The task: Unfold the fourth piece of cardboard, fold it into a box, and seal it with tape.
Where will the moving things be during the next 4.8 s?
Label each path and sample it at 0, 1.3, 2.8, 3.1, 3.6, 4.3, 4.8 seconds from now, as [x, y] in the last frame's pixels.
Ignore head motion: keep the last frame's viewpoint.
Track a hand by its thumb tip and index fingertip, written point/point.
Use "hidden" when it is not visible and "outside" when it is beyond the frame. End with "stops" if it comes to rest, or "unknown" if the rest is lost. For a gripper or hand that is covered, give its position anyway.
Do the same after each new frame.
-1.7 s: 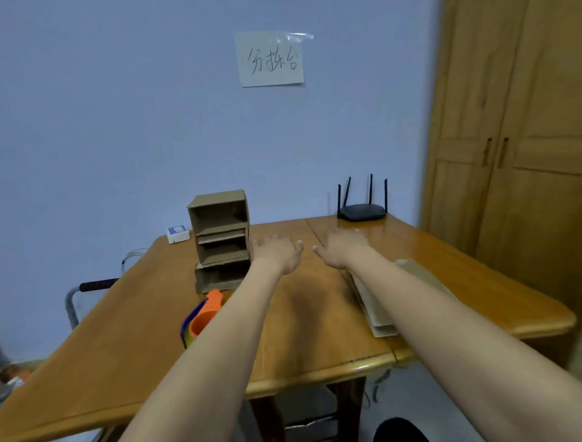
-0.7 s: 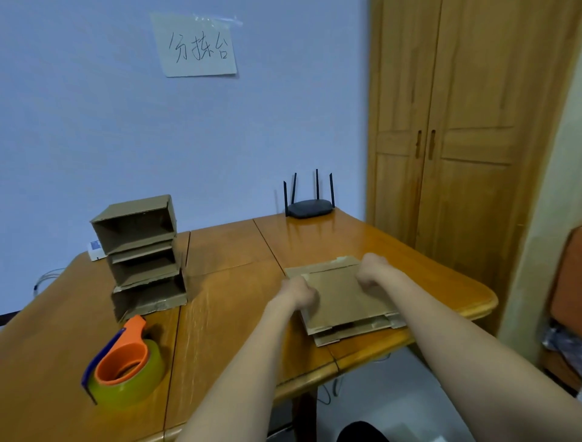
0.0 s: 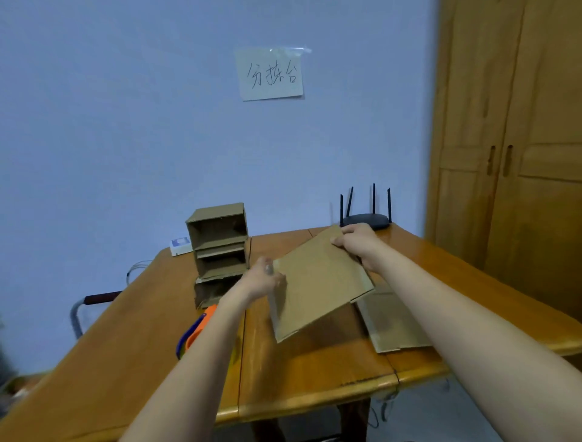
brown cardboard box: [316, 281] [286, 270] [290, 268] [285, 292] [283, 296] [285, 300] [281, 305]
left hand: [284, 272]/[272, 256] [266, 253]/[263, 255] [264, 267]/[258, 242] [265, 266]/[258, 249] [246, 252]/[259, 253] [260, 261]/[262, 258] [262, 270]/[261, 266]
right hand: [333, 242]/[333, 237] [308, 236]/[317, 238] [337, 210]/[313, 230] [301, 289]/[313, 248] [332, 231]/[305, 250] [309, 260]/[303, 250] [308, 256]/[297, 263]

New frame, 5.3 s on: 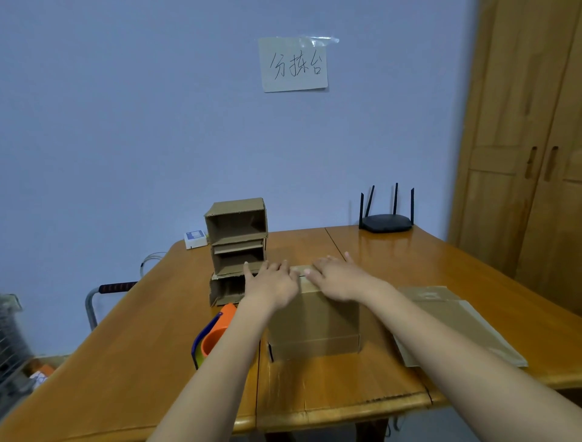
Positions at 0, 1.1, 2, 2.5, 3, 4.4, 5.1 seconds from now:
orange tape dispenser with yellowish tape: [213, 340] [213, 340] [224, 349] [208, 299] [224, 289] [202, 269] [227, 237]
left hand: [294, 266]/[287, 258] [301, 274]/[294, 259] [207, 344]/[204, 337] [207, 298]/[207, 282] [220, 287]/[233, 274] [202, 262]/[211, 243] [216, 224]/[232, 215]
right hand: [309, 266]/[313, 261] [309, 270]/[314, 256] [233, 282]/[230, 267] [245, 237]/[246, 231] [253, 251]/[264, 239] [334, 225]/[335, 227] [357, 214]/[352, 234]

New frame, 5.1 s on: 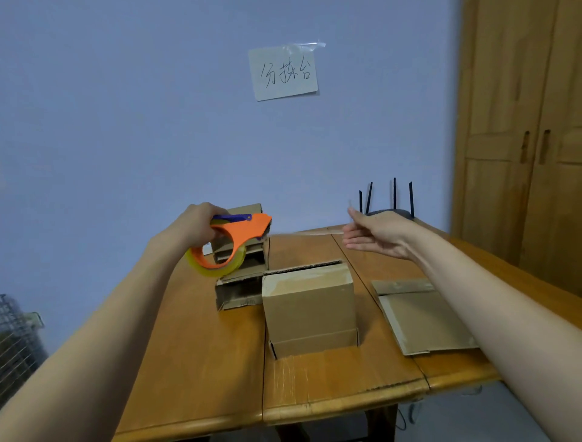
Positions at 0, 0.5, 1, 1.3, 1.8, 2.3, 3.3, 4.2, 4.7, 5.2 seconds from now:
orange tape dispenser with yellowish tape: [225, 243] [263, 230] [291, 220] [299, 217] [302, 220] [301, 224] [307, 223] [309, 222] [314, 226] [314, 224]
left hand: [214, 232]/[229, 223] [257, 205]/[275, 205] [287, 191]/[303, 195] [297, 193]/[312, 194] [302, 195]/[314, 197] [299, 200]/[312, 201] [304, 200]/[316, 202] [309, 199]/[320, 196] stops
right hand: [346, 213]/[343, 232] [370, 268]/[367, 269] [369, 290]/[371, 292] [366, 298]/[367, 298] [357, 307]/[359, 307] [353, 309]/[351, 308] [319, 289]/[343, 270] [323, 298]/[335, 286] [350, 278]/[347, 267] [282, 286]/[300, 257]

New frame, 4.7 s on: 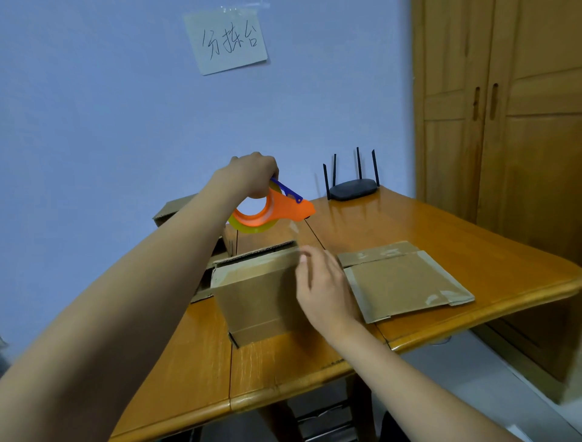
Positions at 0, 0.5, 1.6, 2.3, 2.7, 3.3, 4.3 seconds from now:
orange tape dispenser with yellowish tape: [264, 207] [265, 204] [233, 232] [231, 240] [229, 241] [224, 244] [198, 258]
left hand: [259, 180]/[272, 178] [260, 178]/[273, 173] [222, 213]/[239, 206] [220, 212]/[236, 204] [219, 218]/[235, 207] [211, 224]/[230, 213] [184, 242]/[201, 229]
right hand: [303, 257]/[301, 246] [238, 273]/[257, 240] [239, 285]/[261, 257] [238, 287]/[259, 259] [237, 286]/[259, 256] [240, 287]/[259, 255] [242, 288]/[255, 256]

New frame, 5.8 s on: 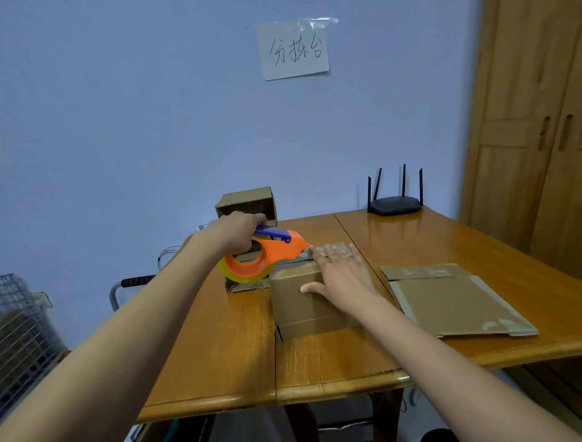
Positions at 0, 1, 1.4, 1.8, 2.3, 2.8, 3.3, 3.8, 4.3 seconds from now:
orange tape dispenser with yellowish tape: [257, 254] [255, 257] [246, 257] [219, 272] [220, 283] [222, 285] [223, 284] [222, 299] [236, 276]
left hand: [247, 237]/[265, 225] [245, 242]/[263, 228] [234, 243]/[252, 230] [206, 259]/[225, 241] [207, 278]/[224, 260] [209, 282]/[226, 263] [211, 283]/[225, 265] [212, 295]/[232, 270] [236, 256]/[249, 245]
right hand: [298, 283]/[311, 242] [298, 282]/[308, 246] [299, 282]/[310, 246] [297, 281]/[299, 247] [276, 287]/[282, 251] [265, 286]/[272, 254] [268, 298]/[271, 249] stops

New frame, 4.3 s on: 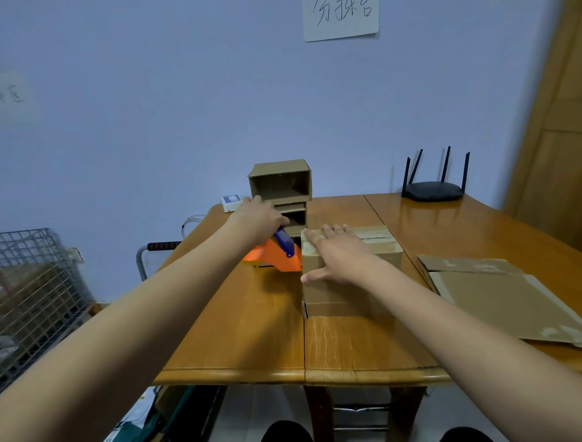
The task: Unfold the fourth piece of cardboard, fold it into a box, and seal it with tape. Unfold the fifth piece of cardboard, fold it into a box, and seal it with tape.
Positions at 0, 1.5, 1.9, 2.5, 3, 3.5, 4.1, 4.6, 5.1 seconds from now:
brown cardboard box: [350, 272] [350, 271] [350, 273] [351, 277] [358, 261] [376, 237] [347, 234] [346, 232] [348, 238]
orange tape dispenser with yellowish tape: [273, 251] [261, 300] [258, 296] stops
left hand: [269, 230]/[282, 219] [245, 293]/[242, 290] [303, 219]/[305, 226] [327, 253]/[302, 236] [336, 249]/[305, 230] [347, 234]/[337, 219] [348, 235]/[339, 221] [359, 231]/[347, 218] [438, 263]/[416, 249]
right hand: [299, 277]/[305, 227] [301, 278]/[305, 226] [303, 279]/[307, 222] [313, 254]/[307, 217] [385, 211]/[398, 208] [391, 220]/[390, 232] [364, 220]/[367, 228] [378, 225]/[390, 226] [469, 253]/[484, 248]

